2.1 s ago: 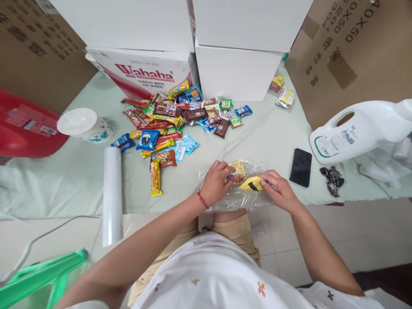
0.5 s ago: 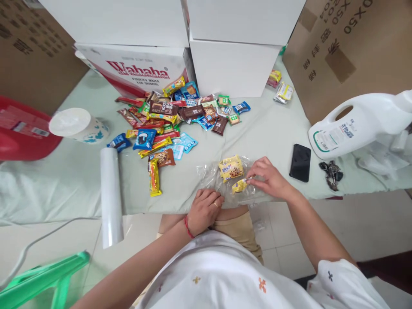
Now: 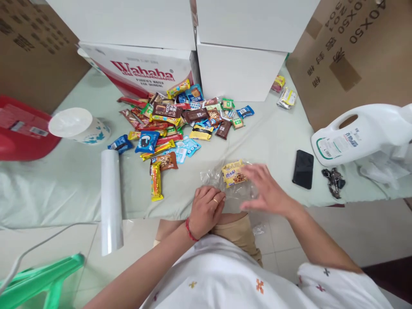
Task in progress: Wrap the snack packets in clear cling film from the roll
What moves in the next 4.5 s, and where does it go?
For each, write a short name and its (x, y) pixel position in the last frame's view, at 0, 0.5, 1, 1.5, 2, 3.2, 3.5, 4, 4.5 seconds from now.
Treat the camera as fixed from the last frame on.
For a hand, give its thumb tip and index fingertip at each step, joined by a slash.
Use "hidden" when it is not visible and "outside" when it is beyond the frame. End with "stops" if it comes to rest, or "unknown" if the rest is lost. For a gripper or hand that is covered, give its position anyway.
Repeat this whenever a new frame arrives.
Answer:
yellow snack packet with cookie picture: (234, 173) (234, 173) (240, 171) (226, 169) (225, 164) (233, 158) (242, 163) (261, 165) (288, 104)
clear cling film sheet: (232, 183) (238, 173) (245, 171) (221, 171) (222, 168) (233, 158) (242, 163) (261, 165) (288, 104)
left hand: (223, 198)/(228, 197) (217, 173)/(217, 174) (233, 179)/(240, 175) (214, 171)/(216, 163) (226, 168)/(220, 175) (245, 175)/(249, 165) (240, 167)/(241, 157) (235, 171)/(234, 168) (215, 183)/(217, 180)
right hand: (235, 189)/(233, 163) (259, 162)/(258, 164) (257, 162)/(257, 162) (224, 171)/(222, 167) (227, 183)/(221, 159) (252, 171)/(236, 156) (248, 173)/(243, 151) (259, 162)/(261, 163) (316, 105)/(306, 112)

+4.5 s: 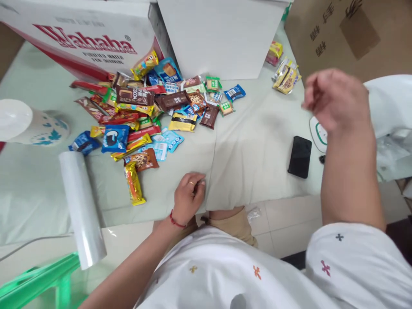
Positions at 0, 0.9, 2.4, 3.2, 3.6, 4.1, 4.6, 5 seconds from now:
clear cling film sheet: hidden hidden (200, 210) (205, 201) (217, 196) (205, 191) (207, 197) (203, 181)
left hand: (202, 181)/(205, 177) (145, 266)/(150, 261) (196, 201)/(198, 203) (178, 196)/(178, 200) (199, 190)/(199, 192) (161, 189)/(159, 192) (169, 193)/(167, 193) (161, 200)/(157, 197)

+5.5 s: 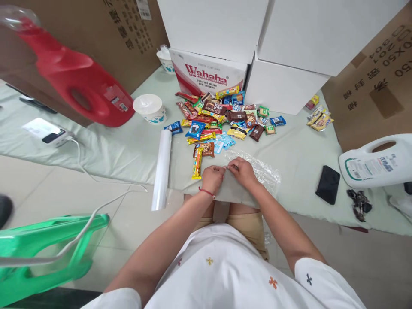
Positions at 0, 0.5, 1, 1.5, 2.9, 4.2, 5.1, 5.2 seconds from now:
clear cling film sheet: (254, 174) (243, 179) (251, 172) (254, 176) (247, 172) (245, 177) (239, 178) (239, 178)
pair of dark brown snack packets: (237, 117) (237, 117) (237, 117) (237, 117) (234, 116) (243, 179) stops
left hand: (227, 166)/(223, 171) (214, 173)/(209, 173) (245, 177)/(247, 179) (241, 176)/(243, 175) (229, 178)/(233, 175) (216, 190)/(220, 165) unknown
right hand: (228, 166)/(227, 168) (265, 155)/(268, 157) (259, 147)/(264, 149) (272, 158)/(274, 157) (244, 122)/(240, 110) (251, 155)/(250, 146) (240, 185)/(235, 169) (236, 166)/(232, 154)

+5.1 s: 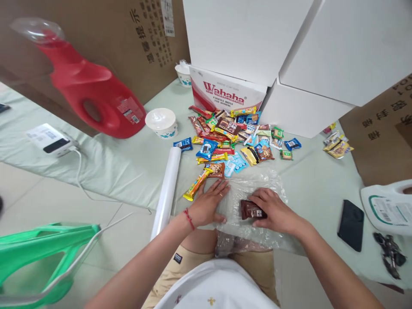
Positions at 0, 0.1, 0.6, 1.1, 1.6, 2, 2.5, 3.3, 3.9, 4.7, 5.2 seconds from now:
clear cling film sheet: (252, 208) (251, 208) (253, 210) (254, 212) (256, 211) (256, 202) (253, 217) (256, 213) (258, 206) (245, 210) (253, 205)
brown cocoa wafer packet: (229, 125) (229, 125) (226, 123) (257, 201) (254, 200) (254, 200) (254, 200) (254, 203) (253, 198) (246, 201) (253, 198)
right hand: (253, 218)/(248, 197) (250, 196)/(245, 181) (230, 128)/(232, 123) (258, 201)/(250, 196) (259, 181)/(255, 165) (266, 182)/(266, 183) (275, 230)/(261, 217) (275, 228)/(264, 220) (270, 198)/(271, 190) (252, 212)/(245, 202) (250, 218)/(244, 203)

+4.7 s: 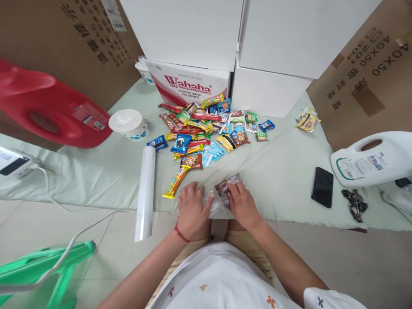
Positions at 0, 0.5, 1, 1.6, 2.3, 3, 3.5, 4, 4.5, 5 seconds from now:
clear cling film sheet: (224, 193) (230, 186) (235, 182) (237, 192) (239, 190) (237, 192) (301, 160) (302, 109) stops
pair of dark brown snack packets: (229, 196) (232, 187) (234, 183) (236, 192) (239, 190) (238, 197) (301, 163) (302, 110) stops
brown cocoa wafer packet: (226, 185) (231, 181) (232, 179) (236, 189) (238, 186) (236, 185) (301, 156) (300, 107) stops
roll of cling film: (145, 192) (145, 192) (145, 192) (145, 192) (145, 192) (145, 192) (145, 192) (145, 192) (145, 192) (146, 209)
left hand: (209, 195)/(206, 186) (226, 186)/(221, 192) (242, 189)/(239, 179) (243, 223)/(254, 214) (238, 202)/(247, 196) (237, 186)/(229, 180) (228, 185)/(226, 182) (204, 189)/(205, 185) (131, 185)/(129, 185) (153, 200)/(151, 199)
right hand: (232, 194)/(225, 186) (231, 199)/(224, 187) (256, 197)/(246, 187) (249, 189)/(236, 181) (254, 202)/(246, 180) (241, 194)/(239, 180) (304, 159)/(306, 161) (304, 115)/(303, 117) (263, 177)/(262, 176) (206, 190)/(204, 187)

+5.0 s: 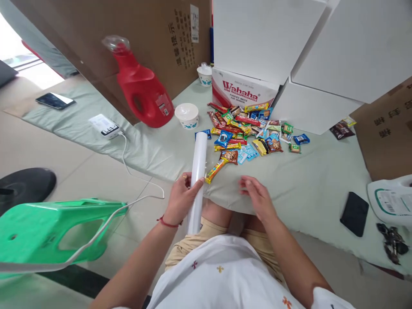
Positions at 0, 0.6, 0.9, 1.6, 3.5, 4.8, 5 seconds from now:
roll of cling film: (198, 183) (217, 189) (224, 188) (239, 191) (172, 166) (174, 155) (174, 155)
clear cling film sheet: hidden (231, 196) (251, 194) (288, 185) (265, 197) (275, 194) (274, 189)
left hand: (205, 177)/(199, 177) (210, 187)/(218, 189) (226, 189)/(231, 184) (244, 185)/(245, 184) (174, 143)/(170, 150) (260, 182)/(264, 172) (260, 184)/(264, 173)
right hand: (247, 181)/(241, 179) (229, 169)/(227, 176) (247, 166)/(246, 174) (338, 163)/(331, 171) (270, 185)/(272, 172) (292, 182)/(291, 173) (275, 165)/(272, 160)

